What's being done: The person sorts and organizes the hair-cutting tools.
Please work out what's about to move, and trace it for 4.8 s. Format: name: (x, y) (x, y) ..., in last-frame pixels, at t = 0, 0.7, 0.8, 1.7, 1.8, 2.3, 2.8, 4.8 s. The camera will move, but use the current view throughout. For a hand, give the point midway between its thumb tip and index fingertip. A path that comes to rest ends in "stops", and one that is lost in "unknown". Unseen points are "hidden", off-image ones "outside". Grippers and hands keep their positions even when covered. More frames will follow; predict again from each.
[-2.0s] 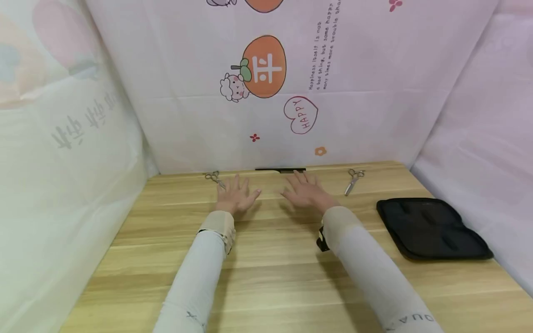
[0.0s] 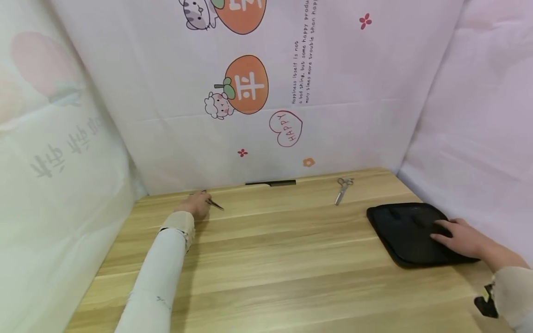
black zippered tool case: (419, 234) (416, 235) (415, 235) (391, 244) (386, 246) (369, 248) stops
silver hair-cutting scissors: (211, 202) (208, 213) (208, 215) (203, 226) (203, 226) (203, 227) (203, 227) (208, 227)
left hand: (216, 205) (211, 214) (210, 216) (203, 227) (204, 226) (204, 227) (204, 229) (211, 232)
right hand: (440, 228) (437, 229) (436, 230) (410, 237) (405, 239) (388, 240) stops

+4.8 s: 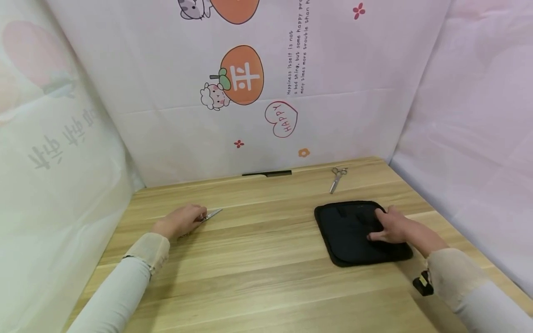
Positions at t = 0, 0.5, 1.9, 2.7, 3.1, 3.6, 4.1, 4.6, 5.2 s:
black zippered tool case: (360, 232) (337, 235) (315, 237) (314, 237) (310, 236) (285, 236) (261, 243) (251, 244) (249, 241)
silver hair-cutting scissors: (207, 217) (198, 224) (201, 220) (208, 216) (212, 214) (210, 216) (221, 215) (232, 215) (236, 214)
left hand: (209, 222) (210, 221) (198, 228) (205, 221) (211, 218) (210, 219) (221, 217) (231, 218) (235, 218)
right hand: (378, 225) (355, 229) (331, 227) (331, 224) (329, 224) (304, 224) (284, 228) (275, 231) (272, 214)

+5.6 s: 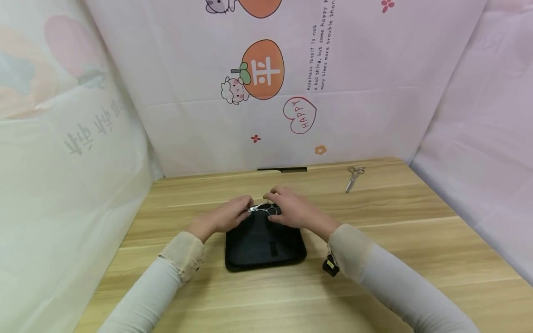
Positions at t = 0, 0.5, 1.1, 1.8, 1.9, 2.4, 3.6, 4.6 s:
black zippered tool case: (264, 237) (264, 237) (264, 236) (265, 235) (267, 234) (272, 232) (276, 231) (277, 231)
silver hair-cutting scissors: (257, 208) (262, 210) (277, 207) (285, 208) (286, 208) (285, 207) (279, 208) (274, 209)
left hand: (257, 211) (262, 213) (248, 227) (247, 243) (249, 243) (255, 240) (258, 239) (260, 238)
right hand: (271, 207) (273, 212) (289, 209) (299, 209) (299, 209) (299, 208) (292, 208) (288, 209)

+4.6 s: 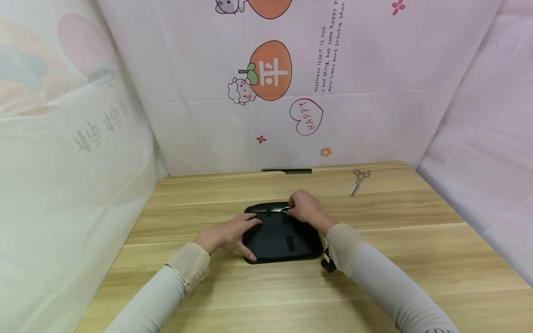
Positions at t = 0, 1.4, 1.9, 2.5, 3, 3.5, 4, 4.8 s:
right hand: (293, 211) (289, 209) (286, 207) (290, 209) (293, 209) (289, 210) (290, 209) (321, 196)

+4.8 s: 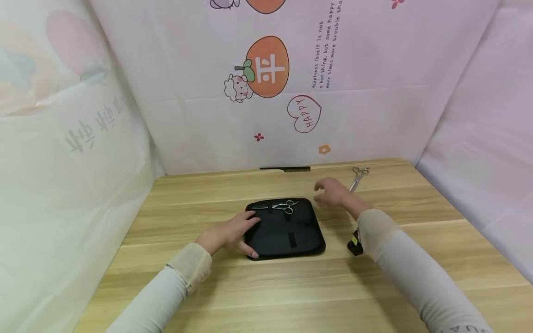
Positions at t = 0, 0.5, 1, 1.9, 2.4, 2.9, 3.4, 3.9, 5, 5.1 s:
silver thinning shears: (357, 179) (357, 179) (359, 172) (347, 186) (334, 197) (310, 198) (290, 210) (276, 220) (264, 216) (262, 216)
right hand: (320, 194) (358, 179) (357, 182) (362, 196) (352, 206) (331, 208) (314, 216) (299, 224) (313, 214) (314, 213)

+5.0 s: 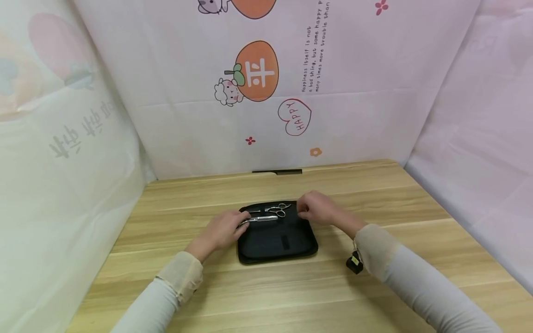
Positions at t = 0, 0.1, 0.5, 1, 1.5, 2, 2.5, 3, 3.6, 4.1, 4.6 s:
silver thinning shears: (255, 219) (253, 219) (251, 220) (257, 220) (263, 220) (269, 219) (267, 223) (264, 223) (265, 223) (268, 222) (271, 222)
left hand: (255, 222) (254, 222) (254, 222) (260, 222) (263, 222) (269, 222) (267, 225) (253, 230) (256, 230) (261, 230) (264, 229)
right hand: (304, 216) (305, 215) (303, 222) (302, 228) stops

